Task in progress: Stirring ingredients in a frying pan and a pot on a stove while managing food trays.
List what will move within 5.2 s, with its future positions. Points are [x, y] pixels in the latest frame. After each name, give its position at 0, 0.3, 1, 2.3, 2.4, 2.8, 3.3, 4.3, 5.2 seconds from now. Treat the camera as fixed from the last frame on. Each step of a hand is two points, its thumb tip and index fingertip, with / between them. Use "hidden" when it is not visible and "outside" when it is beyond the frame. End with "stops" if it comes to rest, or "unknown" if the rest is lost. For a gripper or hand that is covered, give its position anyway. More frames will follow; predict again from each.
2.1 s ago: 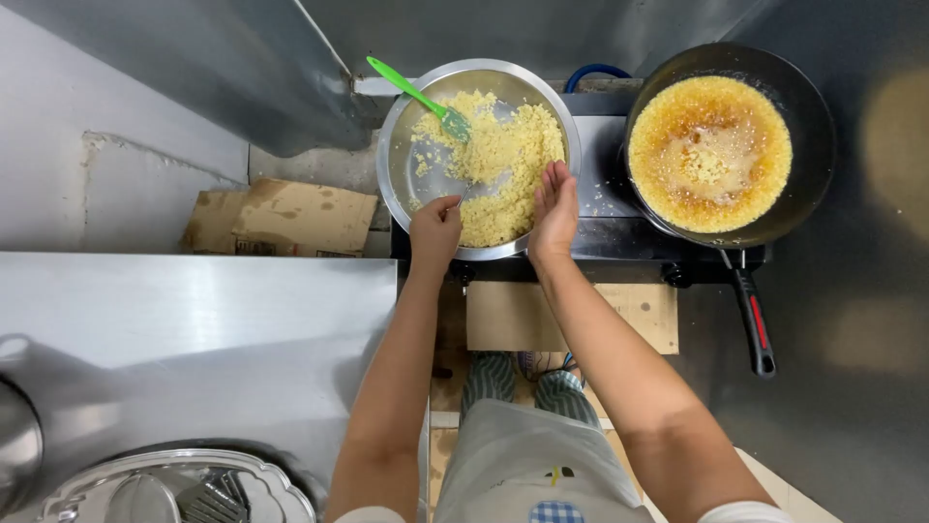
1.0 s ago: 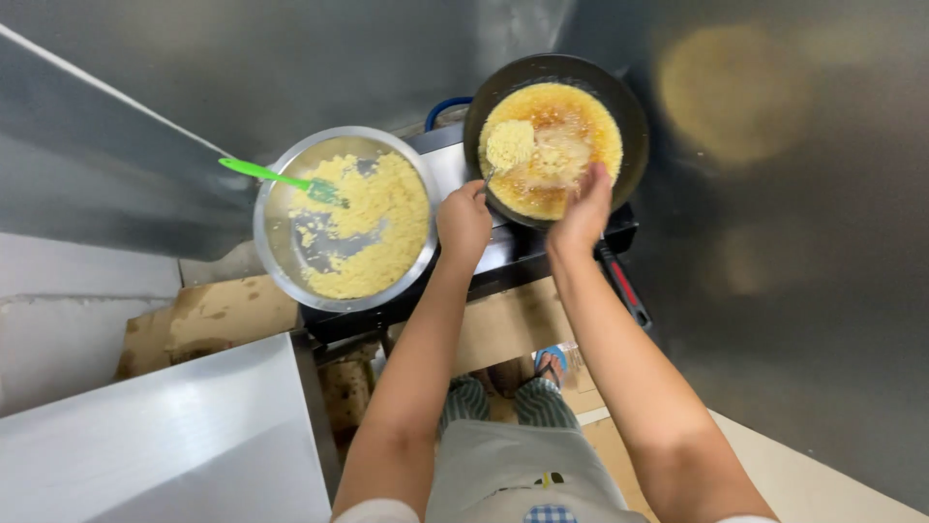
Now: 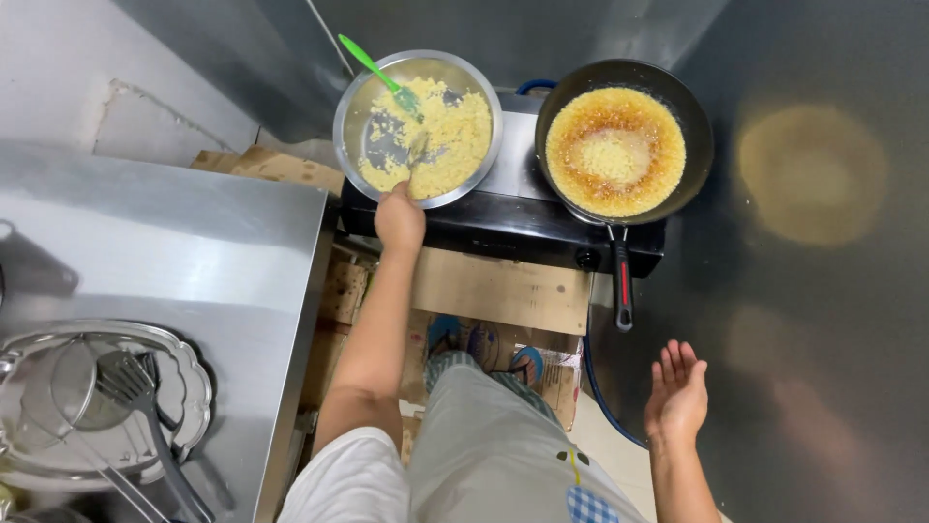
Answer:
metal spoon: [414, 163] [402, 175] stops
black slotted spatula: [157, 430] [157, 430] [158, 414] [552, 209] [553, 204] [571, 181] [606, 132] [548, 178] [586, 165]
left hand: [407, 201]/[406, 178] [406, 218]/[396, 192] [200, 470]/[173, 463] [528, 245]/[525, 230] [532, 232]/[533, 218] [541, 214]/[546, 200] [588, 152]/[586, 149] [518, 188]/[524, 190] [568, 182]/[565, 184]
right hand: [706, 366]/[683, 345] [676, 375]/[656, 361] [529, 322]/[515, 325] [603, 297]/[629, 276] [597, 300]/[625, 277] stops

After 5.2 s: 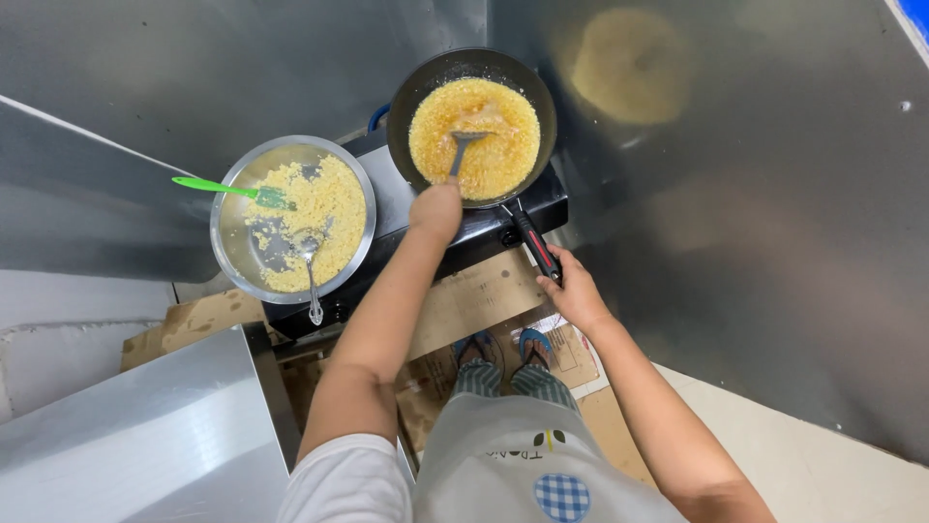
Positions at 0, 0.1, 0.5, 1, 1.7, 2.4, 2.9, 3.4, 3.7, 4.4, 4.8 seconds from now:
black slotted spatula: [456, 169] [440, 172] [457, 167] [455, 166] [447, 192] [464, 169] [430, 206] [440, 134] [454, 139] [418, 191] [445, 190]
left hand: [449, 193]/[449, 194] [437, 198]/[438, 196] [449, 197]/[451, 194] [451, 194]/[452, 192] [447, 216]/[449, 216] [457, 196]/[459, 196] [406, 232]/[413, 226] [435, 158]/[432, 158] [450, 161]/[448, 161] [400, 214]/[403, 211] [430, 215]/[432, 210]

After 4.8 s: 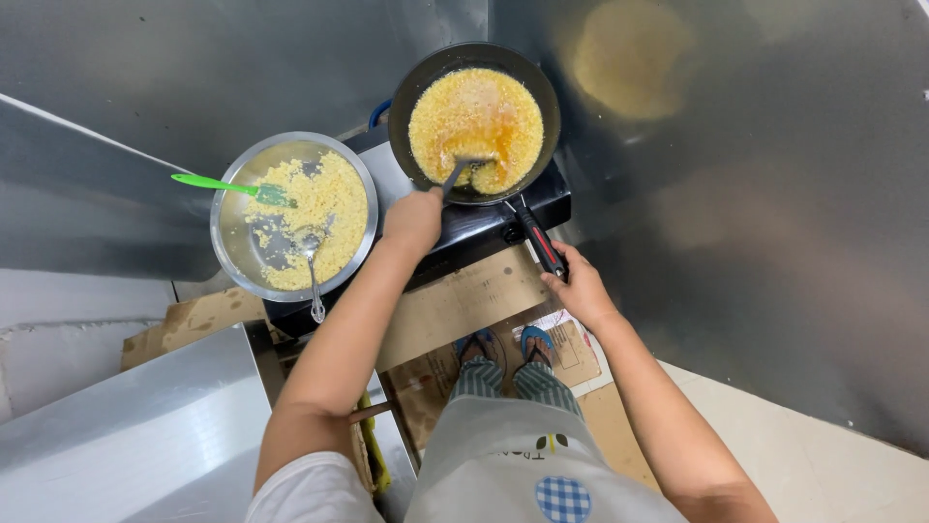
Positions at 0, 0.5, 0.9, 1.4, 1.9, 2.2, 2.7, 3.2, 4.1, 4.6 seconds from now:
black slotted spatula: [449, 186] [415, 152] [471, 191] [454, 198] [470, 181] [447, 182] [455, 188] [458, 191] [457, 185] [463, 192]
left hand: [433, 211]/[435, 206] [413, 177]/[413, 173] [464, 219]/[465, 214] [439, 227]/[442, 218] [463, 209]/[464, 205] [448, 210]/[449, 213] [457, 215]/[458, 217] [462, 216]/[463, 218] [465, 211]/[465, 215] [471, 215]/[471, 221]

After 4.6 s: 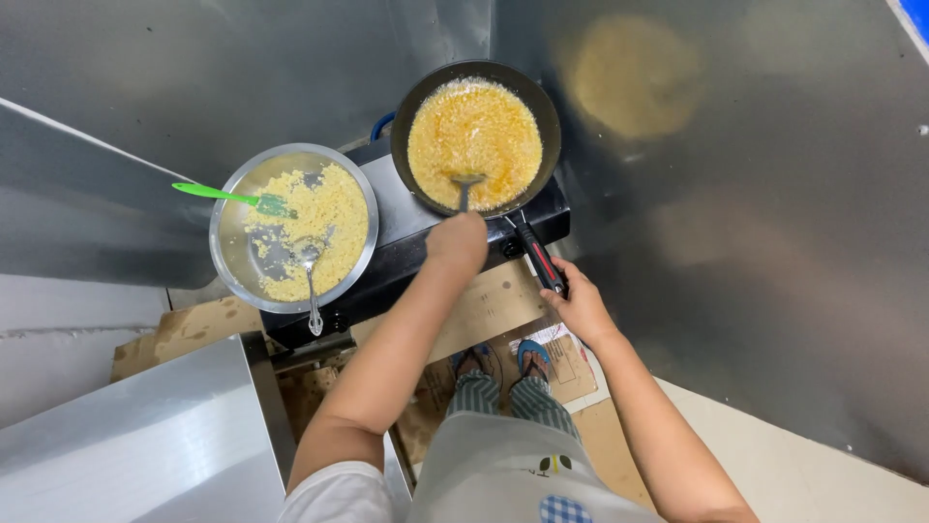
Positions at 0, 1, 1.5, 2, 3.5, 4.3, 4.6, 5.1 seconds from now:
black slotted spatula: [463, 206] [447, 150] [447, 180] [441, 188] [427, 217] [462, 140] [467, 177] [432, 215]
left hand: [470, 229]/[470, 235] [437, 201]/[437, 190] [446, 236]/[443, 222] [442, 244]/[441, 233] [411, 244]/[412, 246] [454, 158]/[454, 161] [455, 205]/[458, 207] [410, 241]/[413, 241]
right hand: [539, 295]/[551, 260] [541, 296]/[552, 261] [540, 296]/[551, 260] [541, 294]/[553, 259] [546, 298]/[559, 257] [554, 314]/[570, 269] [547, 316]/[560, 271] [548, 314]/[558, 271]

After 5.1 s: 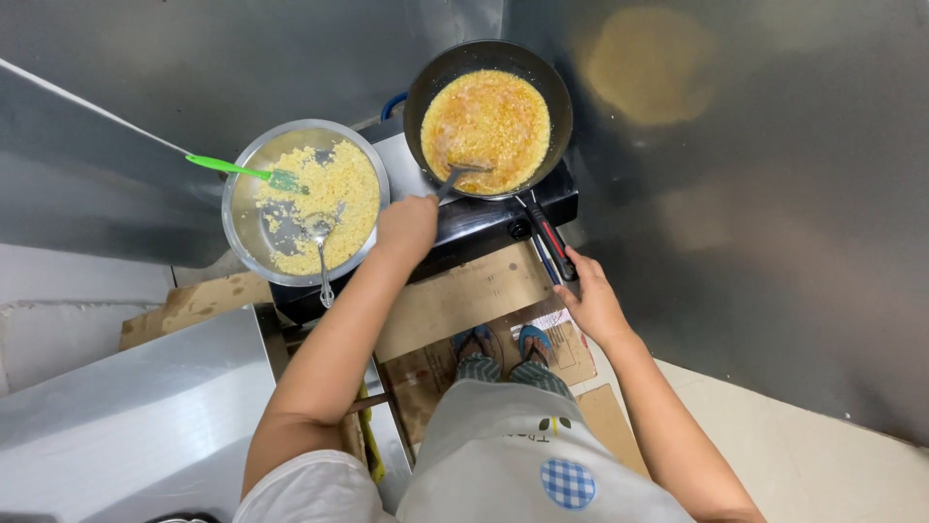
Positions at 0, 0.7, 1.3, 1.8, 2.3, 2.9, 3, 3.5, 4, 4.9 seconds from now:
black slotted spatula: [444, 189] [452, 167] [469, 161] [449, 169] [251, 318] outside outside outside stops
left hand: [422, 214]/[425, 215] [446, 203]/[446, 198] [462, 219]/[463, 207] [448, 222]/[449, 211] [294, 365]/[291, 357] outside outside outside outside outside
right hand: [556, 290]/[567, 248] [569, 300]/[588, 260] [589, 314]/[612, 280] [581, 311]/[602, 279] [617, 322]/[632, 292] [556, 353]/[544, 320] [540, 363]/[523, 333] outside outside outside

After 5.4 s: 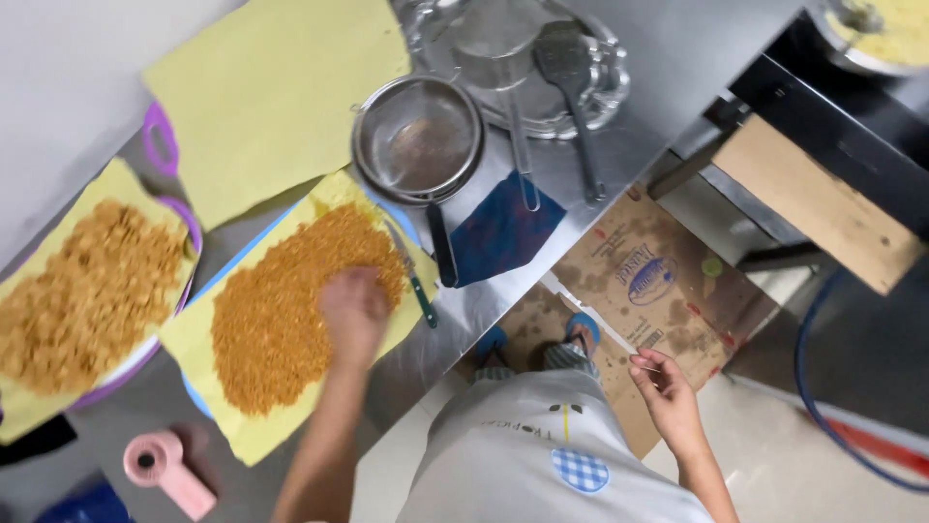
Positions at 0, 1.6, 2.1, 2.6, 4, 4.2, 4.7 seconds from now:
black slotted spatula: [578, 110] [578, 110] [563, 118] [664, 53] outside outside outside
left hand: [371, 291]/[376, 270] [584, 150]/[588, 112] [577, 182]/[554, 165] [657, 125]/[657, 136] outside outside outside
right hand: [634, 371]/[639, 352] outside outside outside outside stops

